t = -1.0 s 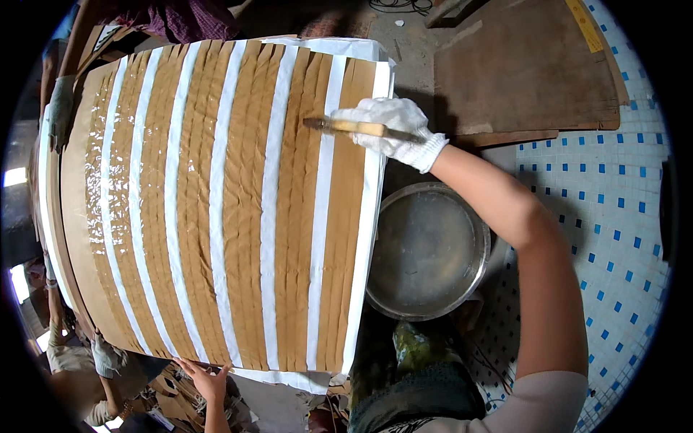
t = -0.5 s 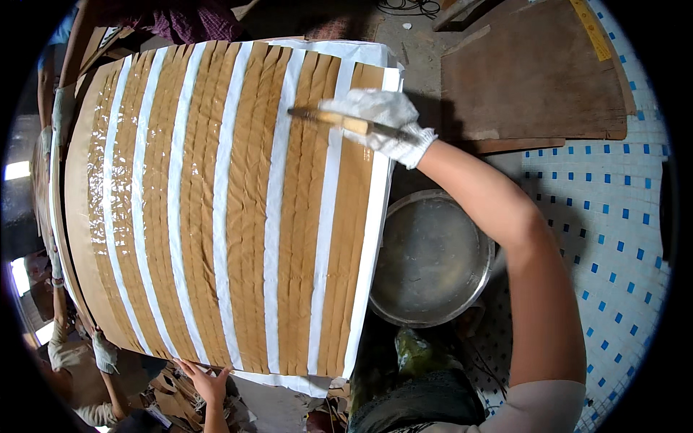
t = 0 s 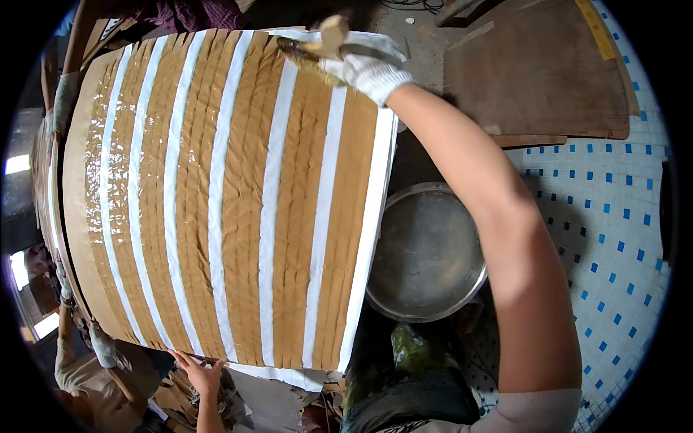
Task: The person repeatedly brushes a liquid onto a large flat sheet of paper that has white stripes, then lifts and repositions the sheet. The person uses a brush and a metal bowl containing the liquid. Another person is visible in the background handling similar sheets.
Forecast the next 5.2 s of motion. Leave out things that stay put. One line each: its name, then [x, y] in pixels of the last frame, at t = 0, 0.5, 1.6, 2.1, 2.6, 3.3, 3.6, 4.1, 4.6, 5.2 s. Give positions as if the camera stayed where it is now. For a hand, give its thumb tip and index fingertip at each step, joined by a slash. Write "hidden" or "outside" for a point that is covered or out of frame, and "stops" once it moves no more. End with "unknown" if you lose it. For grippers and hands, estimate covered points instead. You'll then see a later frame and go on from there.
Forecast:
wide wooden-handled brush: [321, 45] [376, 59] [416, 171] [366, 134] [283, 129] [331, 214] [405, 250] [357, 280] [311, 289] [293, 257]
left hand: [223, 364]/[174, 350] [219, 361]/[171, 348] [217, 360]/[174, 349] [218, 361]/[174, 349] [218, 360]/[173, 349] [219, 354]/[172, 345] [217, 351]/[172, 342] [221, 351]/[173, 343] [221, 347]/[173, 342] [220, 344]/[172, 343]
right hand: [319, 62]/[327, 56] [382, 83]/[384, 66] [406, 161]/[393, 159] [355, 136]/[344, 124] [289, 146]/[275, 139] [335, 215]/[319, 216] [396, 246]/[395, 243] [346, 269]/[334, 274] [300, 293]/[291, 281] [277, 259]/[268, 254]

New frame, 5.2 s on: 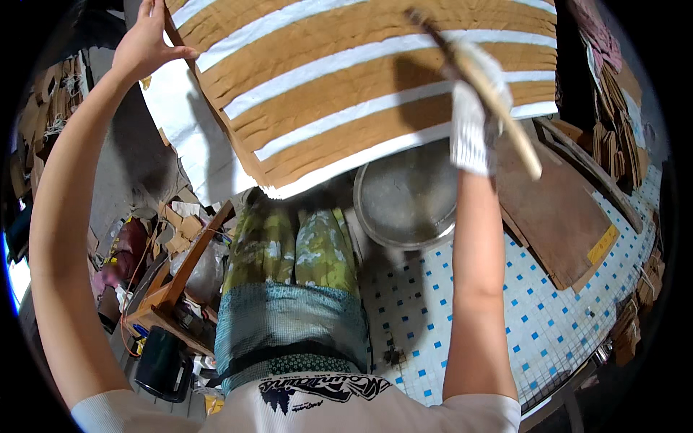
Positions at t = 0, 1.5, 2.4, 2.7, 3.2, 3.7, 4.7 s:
wide wooden-handled brush: [470, 78] [349, 159] [308, 221] [314, 207] [320, 12] [320, 194] [408, 198]
left hand: [190, 45]/outside [226, 74]/[175, 40] [244, 99]/[210, 113] [244, 97]/[210, 112] [238, 98]/[214, 106] [218, 69]/[201, 83] [193, 71]/[180, 85]
right hand: [454, 60]/[454, 50] [326, 166]/[330, 144] [307, 222]/[308, 201] [315, 213]/[317, 192] [296, 25]/outside [325, 186]/[314, 174] [405, 190]/[400, 177]

